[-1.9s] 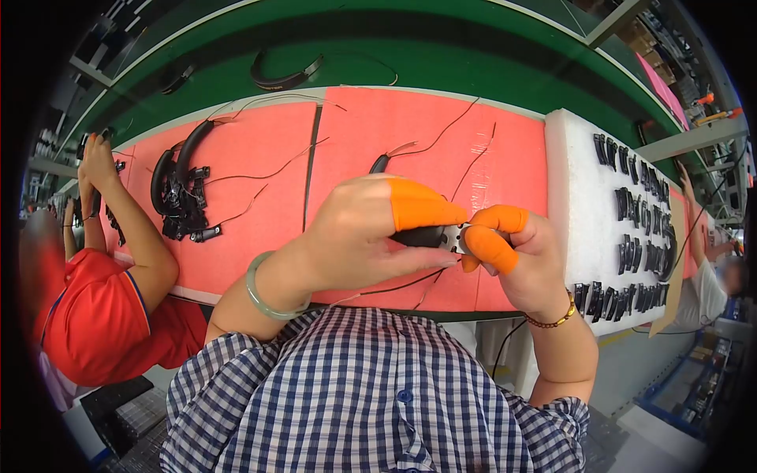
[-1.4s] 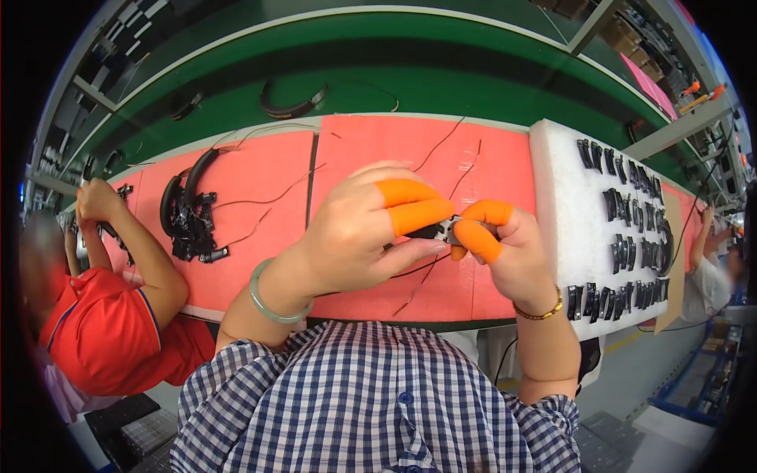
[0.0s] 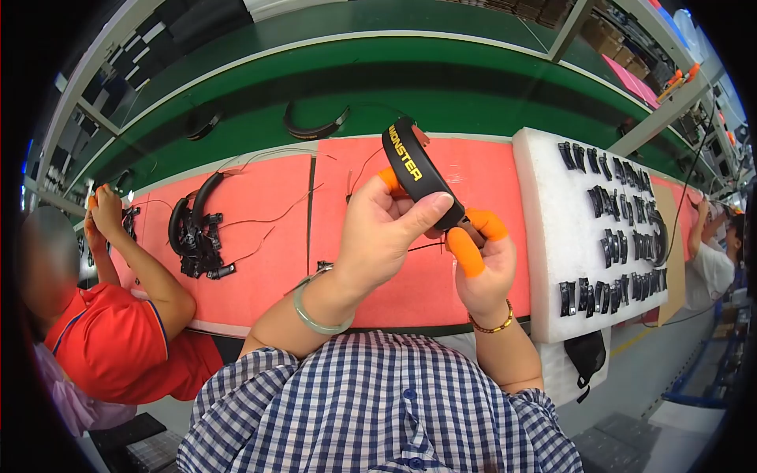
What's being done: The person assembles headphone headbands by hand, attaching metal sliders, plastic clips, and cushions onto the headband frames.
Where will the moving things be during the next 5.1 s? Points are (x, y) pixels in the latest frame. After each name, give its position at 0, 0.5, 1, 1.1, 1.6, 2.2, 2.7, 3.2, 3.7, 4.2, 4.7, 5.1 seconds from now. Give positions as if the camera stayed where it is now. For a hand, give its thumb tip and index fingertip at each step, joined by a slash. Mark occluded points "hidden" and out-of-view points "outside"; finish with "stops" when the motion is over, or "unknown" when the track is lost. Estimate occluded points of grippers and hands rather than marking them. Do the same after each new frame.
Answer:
black padded headband with metal ends and wires: (414, 169) (388, 159) (361, 296) (368, 294) (384, 287) (382, 292) (381, 303) (382, 320) (383, 326) stops
black plastic slider clip: (471, 232) (461, 240) (442, 216) (431, 210) (409, 211) (403, 215) (407, 225) (404, 256) (404, 266) stops
left hand: (442, 196)/(433, 181) (332, 203)/(319, 183) (405, 263)/(414, 224) (406, 264)/(406, 226) (393, 246)/(390, 227) (396, 249)/(400, 239) (399, 259)/(402, 252) (397, 285)/(401, 271) (394, 298)/(396, 283) (393, 294)/(397, 279) (397, 296)/(401, 284) (396, 295)/(401, 286)
right hand: (452, 236)/(457, 221) (466, 239)/(468, 229) (449, 236)/(435, 232) (437, 234)/(424, 204) (407, 226)/(410, 227) (403, 228)/(406, 229) (409, 239)/(410, 243) (408, 267)/(407, 254) (405, 273)/(405, 260) (407, 275)/(409, 265) stops

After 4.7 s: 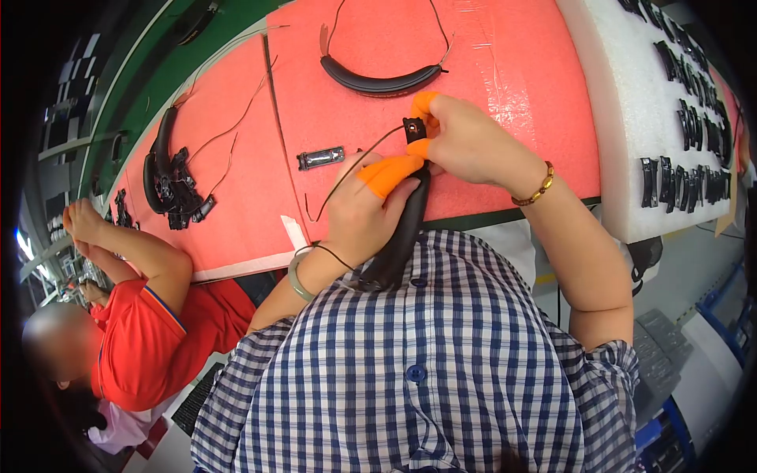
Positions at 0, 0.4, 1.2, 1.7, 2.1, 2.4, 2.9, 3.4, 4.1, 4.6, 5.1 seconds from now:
black padded headband with metal ends and wires: (403, 234) (399, 234) (396, 234) (356, 236) (348, 206) (382, 79) (130, 124) (126, 138) (156, 86) (104, 155) (101, 158)
black plastic slider clip: (415, 134) (414, 135) (416, 137) (433, 106) (465, 87) outside (160, 59) (178, 81) (215, 90) (167, 131) (143, 121)
left hand: (411, 182)/(412, 163) (409, 180)/(413, 165) (407, 178)/(405, 175) (401, 157)/(393, 115) (406, 117)/(398, 75) (349, 113)/(379, 55) (118, 102)/(107, 64) (99, 90)/(89, 68) (222, 21)/outside (123, 105)/(111, 73) (119, 120)/(108, 96)
right hand: (418, 146)/(423, 132) (421, 148)/(428, 136) (416, 149)/(429, 141) (418, 127)/(427, 105) (448, 105)/(468, 78) outside outside outside unknown

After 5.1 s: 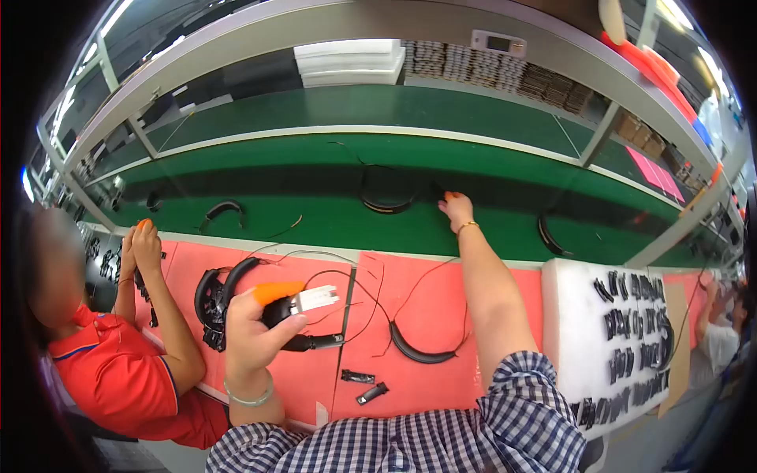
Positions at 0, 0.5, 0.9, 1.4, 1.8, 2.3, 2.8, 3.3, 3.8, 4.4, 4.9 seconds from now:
black padded headband with metal ends and wires: (274, 325) (295, 322) (307, 314) (385, 364) (377, 388) (387, 398) (383, 411) (384, 419) (391, 409) (398, 401) (404, 407)
black plastic slider clip: (326, 341) (343, 336) (346, 333) (387, 385) (420, 422) (442, 432) (406, 466) outside (409, 466) (393, 465) (411, 467)
black plastic slider clip: (440, 192) (442, 193) (449, 261) (444, 357) (433, 369) (432, 378) (428, 383) (429, 386) (433, 379) (464, 365) (459, 363)
black plastic slider clip: hidden hidden (446, 248) (445, 292) (442, 339) stops
left hand: (304, 319)/(295, 288) (323, 315)/(318, 283) (338, 308)/(332, 281) (403, 359)/(412, 344) (406, 375)/(415, 353) (416, 377)/(418, 362) (409, 378)/(424, 365) (401, 383)/(422, 371) (405, 375)/(426, 359) (417, 352)/(429, 337) (428, 360)/(429, 342)
right hand: (444, 192)/(444, 191) (450, 187)/(450, 187) (464, 250)/(457, 254) (449, 351)/(436, 351) (458, 361)/(457, 358) (431, 387)/(437, 371) (458, 390)/(450, 384) (465, 400)/(450, 391) (465, 388)/(453, 382) (449, 364)/(460, 361) (446, 364)/(455, 361)

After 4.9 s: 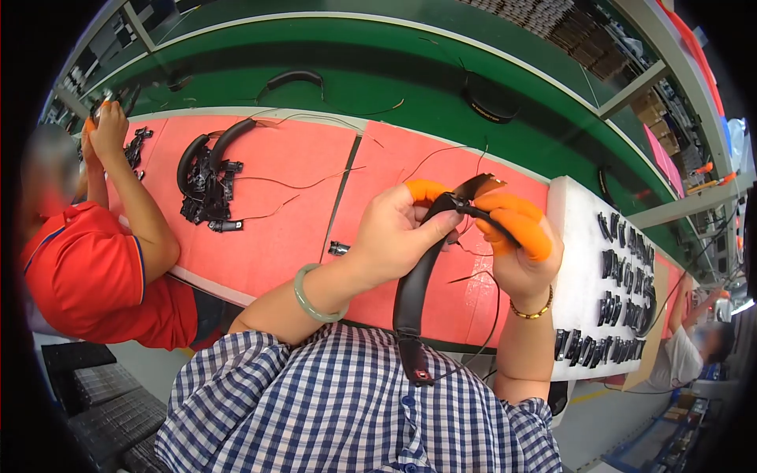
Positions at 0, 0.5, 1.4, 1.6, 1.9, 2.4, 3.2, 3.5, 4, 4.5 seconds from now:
black padded headband with metal ends and wires: (416, 274) (426, 272) (436, 268) (432, 263) (418, 265) (415, 278) (417, 239) (422, 229) (442, 178) (452, 210)
black plastic slider clip: (415, 361) (432, 382) (421, 369) (419, 360) (434, 367) (452, 374) (473, 271) (480, 217) (485, 140) (489, 171)
black plastic slider clip: (491, 222) (500, 226) (511, 206) (509, 206) (500, 214) (497, 204) (499, 235) (493, 249) (497, 224) (503, 229)
left hand: (453, 216)/(455, 198) (455, 222)/(459, 203) (460, 208)/(462, 193) (452, 213)/(456, 202) (455, 213)/(449, 187) (460, 223)/(454, 198) (456, 234)/(459, 211) (453, 251)/(458, 227) (472, 241)/(468, 224) (479, 245)/(468, 225)
right hand: (473, 225)/(490, 217) (471, 218)/(495, 211) (489, 204)/(500, 193) (482, 203)/(494, 192) (487, 216)/(497, 206) (478, 206)/(494, 164) (461, 249)/(479, 216) (473, 255)/(493, 223) (470, 237)/(488, 217) (526, 207)/(519, 192)

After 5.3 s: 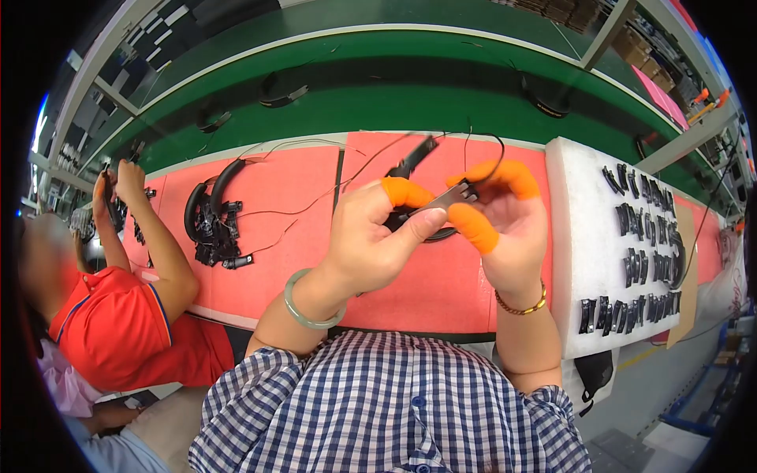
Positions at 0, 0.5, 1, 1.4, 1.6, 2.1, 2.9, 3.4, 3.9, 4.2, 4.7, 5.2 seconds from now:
black padded headband with metal ends and wires: (396, 207) (400, 235) (412, 219) (414, 215) (410, 220) (407, 211) (388, 168) (422, 160) (498, 134) (544, 122) stops
black padded headband with metal ends and wires: (282, 99) (282, 99) (282, 99) (282, 99) (282, 99) (282, 99) (282, 99) (282, 99) (282, 99) (279, 97) (294, 87) (444, 163)
black plastic slider clip: (418, 154) (426, 164) (433, 174) (436, 179) (437, 181) (433, 181) (392, 264) (434, 222) hidden hidden hidden hidden
black plastic slider clip: (459, 195) (459, 194) (461, 189) (467, 184) (468, 187) (463, 187) (485, 145) (486, 147) hidden hidden hidden hidden
black plastic slider clip: hidden hidden hidden hidden hidden hidden hidden hidden hidden hidden (626, 226) (527, 139)
left hand: (437, 220)/(428, 207) (428, 196)/(444, 205) (433, 211)/(433, 205) (430, 211)/(434, 182) (432, 232)/(436, 203) (431, 230)/(420, 179) (392, 142)/(410, 142) (427, 159)/(426, 149) (401, 92)/(388, 79) (266, 120)/(272, 103) (272, 96)/(269, 94) (404, 180)/(420, 148)
right hand: (461, 202)/(468, 174) (461, 180)/(451, 187) (450, 187)/(447, 188) (474, 167)/(466, 176) (474, 172)/(465, 178) (477, 168)/(463, 181) (479, 154)/(482, 141) (502, 165)/(513, 141) (550, 244)/(564, 223) (563, 262)/(571, 243) (629, 225)/(633, 227) (530, 170)/(532, 142)

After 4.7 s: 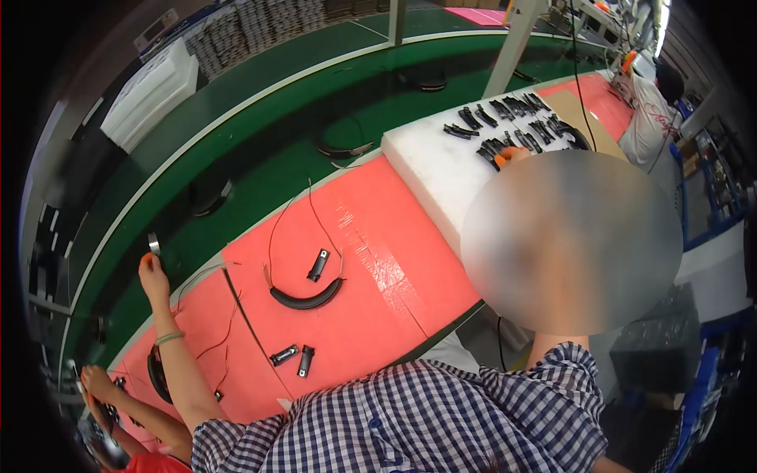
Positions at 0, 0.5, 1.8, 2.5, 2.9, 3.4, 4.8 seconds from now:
black padded headband with metal ends and wires: (154, 251) (175, 334) (198, 369) (202, 395) (203, 404) (218, 393) (226, 380)
black plastic slider clip: (497, 160) (318, 184) (282, 288) (284, 299) (279, 301) (284, 259) (276, 253)
left hand: (153, 255)/(150, 253) (242, 293)/(235, 264) (262, 295)/(248, 275) (247, 307)/(251, 278) (246, 312)/(256, 284) (268, 297)/(259, 270) (268, 285)/(272, 267)
right hand: (498, 157)/(505, 154) (335, 208)/(325, 181) (301, 279)/(293, 273) (307, 313)/(290, 287) (311, 288)/(287, 290) (291, 265)/(285, 251) (287, 261)/(265, 249)

